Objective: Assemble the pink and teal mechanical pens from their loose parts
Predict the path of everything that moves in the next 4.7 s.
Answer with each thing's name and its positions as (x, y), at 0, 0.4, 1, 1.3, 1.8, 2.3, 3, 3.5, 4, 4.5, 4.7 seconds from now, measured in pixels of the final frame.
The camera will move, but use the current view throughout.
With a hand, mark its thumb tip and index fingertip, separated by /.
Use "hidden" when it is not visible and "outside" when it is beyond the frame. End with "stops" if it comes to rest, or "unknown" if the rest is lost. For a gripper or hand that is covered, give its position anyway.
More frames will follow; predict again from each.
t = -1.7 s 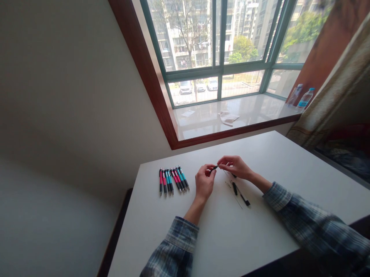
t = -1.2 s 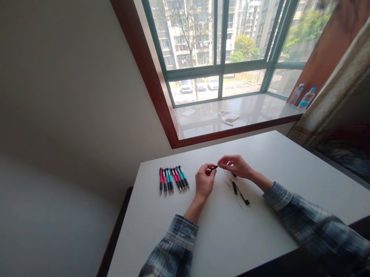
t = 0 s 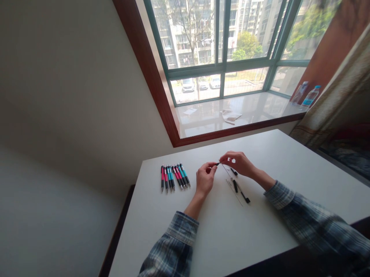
black pen grip with metal tip: (216, 165) (216, 165) (216, 165) (217, 166) (220, 169) (221, 169) (218, 166) (216, 170) (215, 173) (212, 176) (210, 175)
left hand: (217, 166)/(218, 165) (218, 166)/(218, 164) (218, 166)/(219, 164) (219, 167)/(219, 164) (223, 169)/(224, 167) (222, 170)/(225, 168) (220, 167)/(216, 159) (216, 165)/(215, 162) (216, 167)/(216, 164) (211, 168)/(213, 169) (211, 169)/(211, 171)
right hand: (221, 162)/(220, 162) (221, 163)/(220, 163) (221, 164)/(221, 164) (221, 165)/(221, 164) (227, 167)/(226, 168) (226, 167)/(230, 174) (225, 169)/(225, 176) (228, 158)/(226, 158) (226, 163)/(226, 165) (229, 167)/(230, 168) (230, 164)/(230, 166)

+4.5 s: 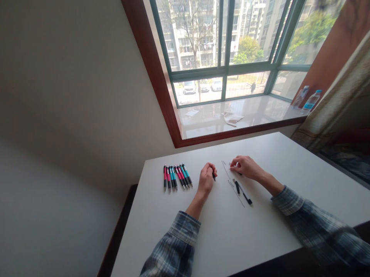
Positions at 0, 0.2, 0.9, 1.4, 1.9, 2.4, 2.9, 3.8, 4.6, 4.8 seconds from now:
clear pen barrel with black clicker: (235, 169) (235, 168) (236, 170) (228, 172) (226, 171) (226, 168) (227, 167) (226, 172) (217, 174) (219, 172)
left hand: (213, 168)/(215, 170) (213, 170)/(213, 171) (216, 171)/(219, 172) (229, 173)/(225, 172) (225, 170)/(221, 171) (224, 170)/(224, 168) (224, 170)/(224, 167) (222, 169)/(221, 169) (218, 168)/(220, 168) (218, 168)/(220, 168)
right hand: (231, 168)/(231, 169) (231, 165)/(232, 167) (232, 167)/(232, 167) (224, 165)/(224, 166) (221, 166)/(221, 166) (230, 156)/(225, 155) (230, 158)/(225, 159) (228, 161)/(226, 161) (229, 169)/(223, 167) (230, 168)/(224, 166)

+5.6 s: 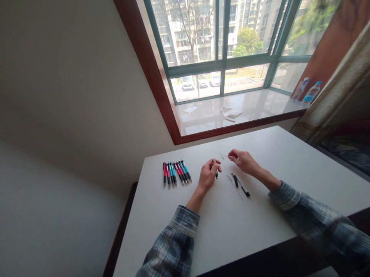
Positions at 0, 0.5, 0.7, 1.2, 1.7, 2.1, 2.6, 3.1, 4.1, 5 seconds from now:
clear pen barrel with black clicker: (216, 168) (223, 165) (223, 165) (218, 164) (211, 161) (214, 163) (214, 162) (219, 164) stops
thin ink refill: (227, 157) (230, 148) (230, 149) (218, 153) (204, 151) (216, 151) (213, 150) (221, 152) (225, 155) (223, 158)
left hand: (217, 164)/(221, 164) (227, 167)/(228, 170) (227, 168)/(228, 170) (224, 163)/(225, 164) (213, 157)/(215, 155) (218, 160)/(221, 158) (218, 160)/(220, 158) (222, 164)/(225, 165) stops
right hand: (229, 157)/(227, 157) (230, 150)/(229, 149) (229, 151)/(229, 150) (225, 156)/(224, 153) (222, 157)/(220, 156) (226, 153)/(221, 152) (226, 153)/(223, 154) (226, 149)/(226, 146) (230, 146)/(231, 141) (225, 154)/(224, 147)

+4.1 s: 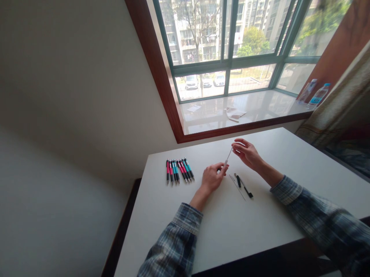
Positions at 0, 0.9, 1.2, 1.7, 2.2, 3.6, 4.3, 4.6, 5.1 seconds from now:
clear pen barrel with black clicker: (225, 165) (224, 165) (224, 164) (218, 158) (227, 162) (220, 164) stops
black pen grip with metal tip: (219, 171) (219, 170) (218, 169) hidden hidden (235, 143) (235, 145) (234, 146) (227, 153)
thin ink refill: (230, 154) (227, 157) (227, 156) (211, 148) (224, 148) (226, 155) (226, 155) (227, 156) (224, 159)
left hand: (228, 165)/(229, 167) (228, 165)/(230, 167) (227, 165)/(229, 166) (219, 156)/(224, 155) (227, 161)/(235, 161) (220, 164)/(222, 172) stops
right hand: (235, 146)/(235, 141) (229, 153)/(228, 146) (230, 153)/(228, 146) (223, 161)/(223, 160) (221, 168)/(221, 166) (239, 141)/(235, 140) (238, 142)/(232, 140) (237, 143)/(232, 140) (229, 151)/(225, 149)

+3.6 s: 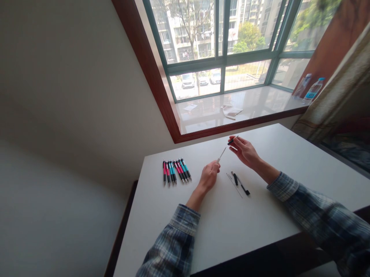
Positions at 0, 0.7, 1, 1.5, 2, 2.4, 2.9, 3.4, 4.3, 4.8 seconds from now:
black pen grip with metal tip: (231, 142) (231, 143) (229, 144) (223, 152) (222, 155) stops
left hand: (217, 163)/(219, 171) (217, 164)/(219, 171) (218, 164)/(219, 171) (217, 163)/(219, 171) (217, 163)/(219, 170) (223, 162)/(224, 168) (221, 161)/(223, 163) (222, 162)/(223, 166) (221, 161)/(223, 165) (221, 161)/(221, 168)
right hand: (234, 139)/(231, 138) (234, 140)/(228, 138) (232, 141)/(227, 139) (225, 149)/(221, 147) (223, 152)/(219, 150) (221, 157)/(223, 158) (223, 152)/(219, 153) (223, 153)/(228, 158) (224, 152)/(226, 156) (223, 153)/(221, 154)

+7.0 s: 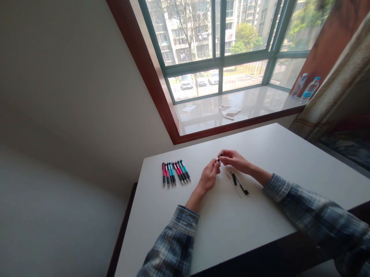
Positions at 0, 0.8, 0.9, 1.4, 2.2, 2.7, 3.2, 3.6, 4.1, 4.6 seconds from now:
clear pen barrel with black clicker: (217, 162) (219, 161) (219, 159) (225, 155) (224, 155) (216, 153) (207, 155) (202, 160) (191, 165) (183, 167)
black pen grip with metal tip: (220, 157) (222, 156) (222, 154) (229, 146) (228, 146) (225, 147) (217, 155) (212, 165) (198, 170) (186, 177)
left hand: (221, 162)/(220, 168) (220, 163)/(222, 168) (221, 163)/(224, 164) (223, 164)/(223, 161) (222, 164)/(223, 162) (214, 159)/(211, 155) (201, 153)/(200, 152) (178, 160)/(176, 156) (161, 169)/(159, 165) (166, 170)/(164, 166)
right hand: (220, 159)/(219, 159) (219, 159)/(223, 162) (220, 155)/(223, 159) (229, 143)/(228, 144) (229, 143)/(228, 144) (226, 145)/(228, 146) (219, 156)/(218, 156) (215, 167)/(213, 166) (200, 171)/(195, 170) (189, 174)/(185, 173)

